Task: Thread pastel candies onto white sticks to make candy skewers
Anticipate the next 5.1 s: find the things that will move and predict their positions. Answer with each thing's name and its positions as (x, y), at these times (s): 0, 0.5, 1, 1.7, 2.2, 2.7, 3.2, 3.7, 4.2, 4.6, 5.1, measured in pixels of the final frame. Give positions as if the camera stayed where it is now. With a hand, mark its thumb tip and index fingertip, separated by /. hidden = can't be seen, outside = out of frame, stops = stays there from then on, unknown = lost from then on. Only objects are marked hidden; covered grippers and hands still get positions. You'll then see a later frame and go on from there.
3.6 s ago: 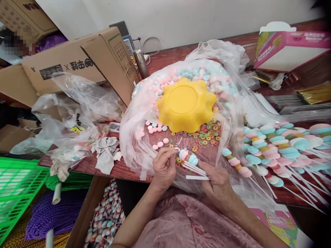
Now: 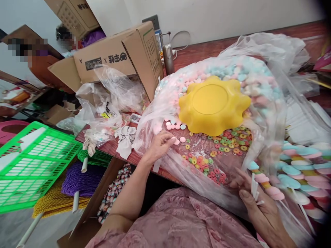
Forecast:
bunch of white sticks: hidden (245, 188) (227, 182) (231, 184) (228, 182) (233, 189) (237, 193) (279, 191) (283, 194) (275, 198) (236, 198)
pink round candy: (176, 142) (179, 146) (206, 155) (205, 155) (199, 152) (203, 159) (211, 170) (245, 174) (245, 175) (242, 177) (222, 176)
left hand: (176, 140)/(177, 143) (180, 146)/(181, 146) (210, 159)/(208, 150) (206, 159)/(207, 153) (199, 158)/(198, 147) (203, 164)/(209, 158) (212, 181)/(222, 173) (207, 152)/(212, 154) (218, 153)/(219, 156) (223, 159)/(225, 158) (209, 163)/(213, 161)

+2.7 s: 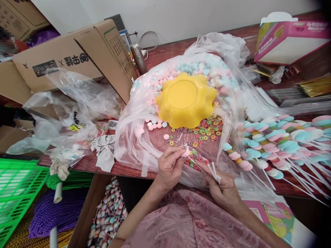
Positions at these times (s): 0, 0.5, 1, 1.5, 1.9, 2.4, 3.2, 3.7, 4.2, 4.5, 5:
bunch of white sticks: (214, 172) (218, 175) (247, 163) (250, 165) (245, 169) (218, 179) (224, 188) (233, 169) (232, 171) (231, 173) (228, 179)
pink round candy: (185, 152) (194, 160) (222, 156) (222, 156) (220, 159) (204, 163) (207, 164) (218, 157) (217, 159) (216, 160) (214, 160)
blue and pink round candy: (164, 125) (164, 125) (164, 125) (164, 125) (164, 125) (164, 125) (164, 125) (164, 125) (166, 128) (168, 131) (170, 137)
small orange candy ring: hidden hidden hidden hidden hidden (195, 155) (197, 160) (212, 153) (211, 155) (210, 155) (207, 156)
left hand: (186, 157)/(189, 150) (196, 170)/(202, 161) (189, 145)/(193, 145) (198, 143)/(200, 146) (202, 147)/(204, 146) (191, 154)/(193, 152) (200, 159)/(194, 157) (173, 138)/(172, 139) (166, 125)/(169, 128) (171, 132)/(172, 132) (175, 137)/(171, 133)
right hand: (208, 174)/(194, 167) (205, 174)/(200, 182) (228, 164)/(223, 168) (230, 166)/(223, 166) (227, 170)/(221, 166) (222, 181)/(206, 165) (214, 175)/(209, 165) (224, 168)/(219, 163) unknown

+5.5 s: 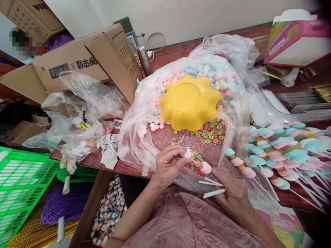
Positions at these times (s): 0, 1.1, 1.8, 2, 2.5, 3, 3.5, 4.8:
bunch of white sticks: (213, 187) (208, 188) (214, 186) (212, 180) (217, 179) (253, 175) (234, 189) (204, 191)
pink round candy: (205, 167) (200, 168) (200, 167) (200, 167) (206, 162) (232, 160) (219, 165) (198, 170)
blue and pink round candy: (187, 154) (189, 160) (191, 160) (194, 159) (199, 156) (226, 151) (210, 157) (190, 162)
small green candy ring: hidden hidden hidden hidden hidden hidden (201, 147) (181, 156)
left hand: (191, 160)/(188, 153) (189, 161)/(195, 156) (190, 158)/(197, 155) (197, 164)/(206, 160) (200, 156)/(204, 147) (205, 143)/(204, 146) (204, 148)/(198, 143) (181, 156)/(180, 154)
right hand: (217, 180)/(206, 167) (210, 180)/(198, 170) (209, 178)/(200, 169) (208, 176)/(198, 167) (223, 180)/(209, 168) (235, 173)/(228, 174) (230, 181)/(221, 170) (216, 188)/(199, 175)

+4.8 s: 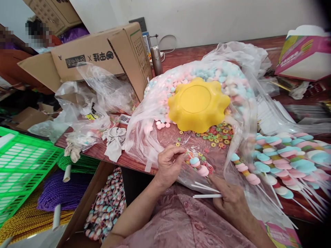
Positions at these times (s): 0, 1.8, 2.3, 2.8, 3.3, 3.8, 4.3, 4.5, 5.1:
bunch of white sticks: (207, 191) hidden hidden (224, 195) (221, 196) (220, 196) (238, 204) (216, 197) (206, 187)
pink round candy: (203, 170) hidden hidden (218, 171) (216, 172) (215, 171) (219, 171) (204, 168) (198, 164)
blue and pink round candy: (195, 162) hidden hidden (209, 164) (206, 165) (206, 164) (209, 163) (193, 161) (189, 158)
pink round candy: hidden hidden hidden (167, 137) (167, 137) (167, 140) (177, 145) (182, 149) (182, 151)
small green candy ring: (188, 154) hidden hidden (204, 159) (201, 160) (201, 159) (204, 158) hidden hidden
left hand: (188, 154)/(188, 152) (160, 128)/(162, 129) (167, 134)/(169, 134) (163, 125)/(166, 128) (164, 129)/(166, 131) (166, 139)/(168, 139) (181, 149)/(178, 141) (187, 155)/(182, 147) (183, 155)/(186, 154)

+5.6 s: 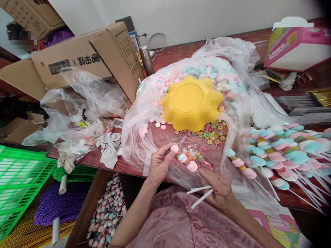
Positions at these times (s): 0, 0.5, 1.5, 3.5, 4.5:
bunch of white sticks: (201, 194) (195, 196) (197, 186) (229, 154) (227, 155)
left hand: (175, 152)/(175, 145) (173, 150)/(173, 146) (175, 154)/(173, 144) (159, 140)/(161, 139) (164, 139)/(168, 137)
right hand: (203, 179)/(195, 171) (200, 181)/(189, 172) (209, 182)/(203, 184) (222, 165)/(217, 159) (221, 164)/(215, 160)

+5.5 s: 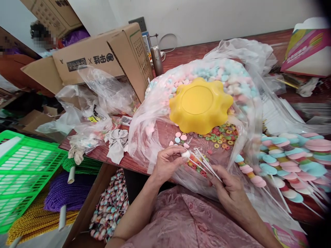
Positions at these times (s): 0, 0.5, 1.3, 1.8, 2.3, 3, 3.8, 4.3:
bunch of white sticks: (206, 165) (205, 166) (203, 169) (208, 167) (253, 162) (252, 167) (242, 165) (241, 165)
blue and white round candy: (186, 155) (184, 152) (189, 155) (195, 159) (237, 161) (237, 163) (230, 163) (229, 162)
left hand: (190, 159)/(187, 153) (188, 157)/(183, 149) (186, 163)/(195, 162) (191, 163)/(197, 163) (206, 148)/(213, 138) (213, 149)/(221, 144) (174, 147)/(176, 146) (173, 155)/(175, 157)
right hand: (210, 175)/(205, 176) (212, 179)/(204, 173) (211, 180)/(200, 173) (206, 175)/(202, 181) (240, 170)/(235, 174) (242, 174)/(240, 182) (233, 174)/(231, 175) (231, 171)/(231, 178)

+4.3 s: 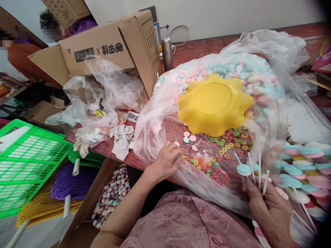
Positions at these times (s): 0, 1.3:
left hand: (181, 157)/(184, 159) (194, 164)/(197, 169)

